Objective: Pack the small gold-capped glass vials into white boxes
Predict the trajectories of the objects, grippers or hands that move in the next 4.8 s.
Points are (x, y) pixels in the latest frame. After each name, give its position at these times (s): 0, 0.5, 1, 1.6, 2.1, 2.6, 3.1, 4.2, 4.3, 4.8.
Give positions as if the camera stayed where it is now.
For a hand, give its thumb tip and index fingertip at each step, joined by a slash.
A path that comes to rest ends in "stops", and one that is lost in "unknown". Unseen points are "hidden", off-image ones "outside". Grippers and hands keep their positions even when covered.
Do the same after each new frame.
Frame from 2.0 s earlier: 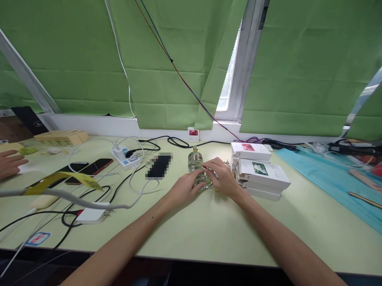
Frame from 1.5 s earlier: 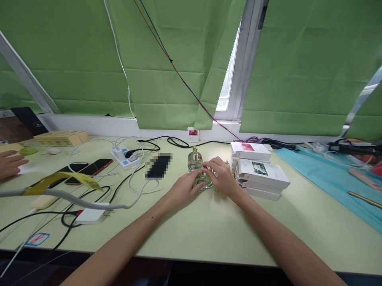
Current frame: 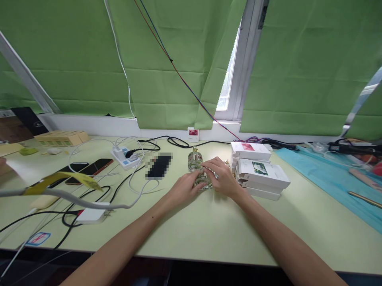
right hand: (206, 169)/(198, 168) (206, 168)/(200, 169) (203, 169)/(202, 170) (203, 169)/(202, 168) (206, 170)/(199, 170) (204, 170)/(201, 169) (203, 171)/(201, 169) (203, 172)/(203, 170) (203, 172)/(203, 170) (202, 171)/(206, 171)

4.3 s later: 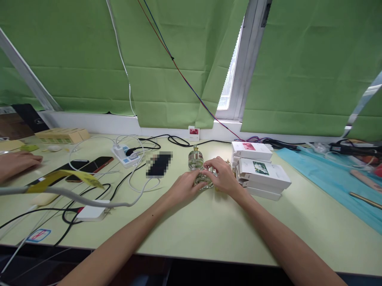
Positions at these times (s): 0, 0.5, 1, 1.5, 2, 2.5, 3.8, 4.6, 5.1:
small gold-capped glass vial: (205, 180) (204, 182) (204, 181) (204, 181) (204, 181) (203, 178) (195, 165) stops
left hand: (206, 182)/(205, 180) (206, 182)/(204, 181) (206, 182)/(204, 181) (205, 182)/(203, 181) (206, 182)/(204, 181) (204, 181)/(201, 179) (193, 172)/(189, 165) (204, 184)/(201, 189) (203, 183)/(200, 188)
right hand: (203, 170)/(203, 169) (202, 170)/(206, 170) (202, 169)/(208, 171) (203, 169)/(209, 172) (202, 169)/(208, 171) (208, 164)/(207, 169) (209, 163)/(210, 169) (216, 161)/(214, 155) (213, 167)/(211, 159)

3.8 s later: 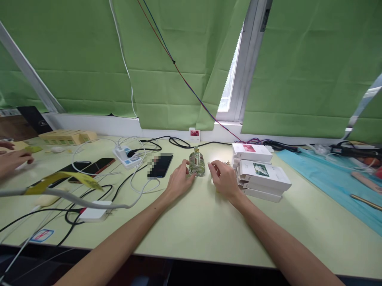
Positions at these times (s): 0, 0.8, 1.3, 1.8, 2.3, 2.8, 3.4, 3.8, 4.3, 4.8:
small gold-capped glass vial: hidden (214, 171) (215, 170) (210, 176) (207, 179) (204, 180) (205, 181) (205, 180) stops
left hand: (194, 174)/(190, 166) (205, 186)/(202, 190) (204, 184)/(201, 190) (204, 181)/(201, 182) (202, 183)/(202, 173) (203, 183)/(202, 173) (202, 173)/(200, 173) (206, 183)/(198, 184) (204, 180)/(200, 179) (201, 178)/(199, 178)
right hand: (210, 164)/(211, 171) (217, 162)/(215, 156) (213, 169)/(211, 160) (210, 170)/(208, 165) (208, 171)/(204, 168) (206, 173)/(197, 170) (205, 171)/(205, 169) (204, 171)/(206, 171) (211, 164)/(210, 167) (214, 167)/(219, 177)

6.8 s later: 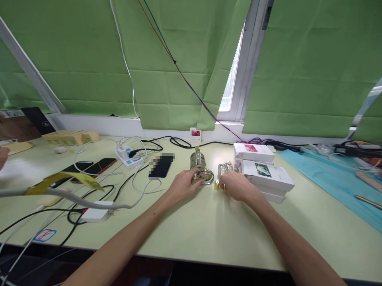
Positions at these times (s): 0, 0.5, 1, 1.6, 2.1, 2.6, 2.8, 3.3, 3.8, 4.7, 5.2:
right hand: (232, 188)/(226, 193) (234, 190)/(225, 191) (234, 187)/(229, 192) (224, 181)/(226, 185) (213, 168)/(212, 171) (211, 168)/(207, 169) (210, 167)/(205, 168) stops

